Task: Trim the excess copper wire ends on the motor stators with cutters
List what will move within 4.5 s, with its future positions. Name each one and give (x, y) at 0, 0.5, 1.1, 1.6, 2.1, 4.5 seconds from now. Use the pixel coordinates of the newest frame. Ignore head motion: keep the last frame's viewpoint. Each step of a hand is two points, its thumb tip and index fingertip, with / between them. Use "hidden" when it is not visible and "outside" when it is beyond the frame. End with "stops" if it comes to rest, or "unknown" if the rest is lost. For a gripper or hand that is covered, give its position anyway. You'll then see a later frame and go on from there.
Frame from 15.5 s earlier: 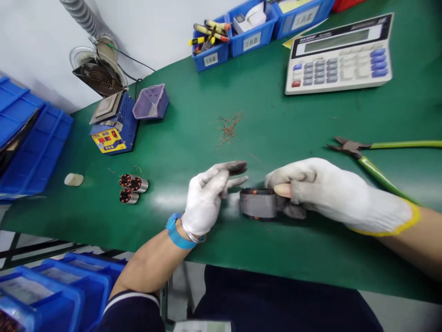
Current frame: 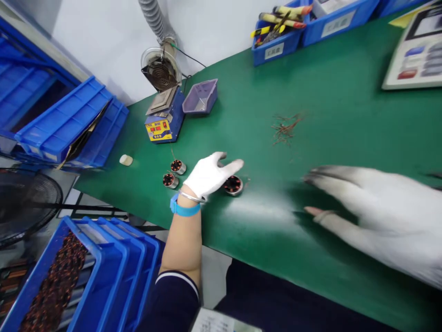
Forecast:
metal motor stator with copper windings: (233, 185) (293, 189) (291, 186) (295, 186) (294, 186) (304, 194)
left hand: (238, 160)/(225, 155) (301, 203)/(299, 177) (305, 199)/(295, 169) (303, 197)/(293, 156) (307, 197)/(281, 145) (315, 197)/(299, 165)
right hand: (311, 204)/(306, 181) (298, 196)/(311, 191) (308, 183)/(314, 192) (312, 173)/(316, 180) (304, 174)/(303, 177) (313, 196)/(338, 212)

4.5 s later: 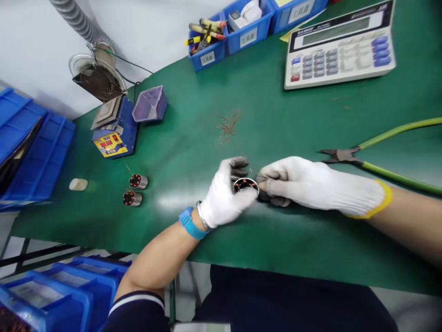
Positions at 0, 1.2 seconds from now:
left hand: (255, 190)/(241, 163) (225, 166)/(227, 191)

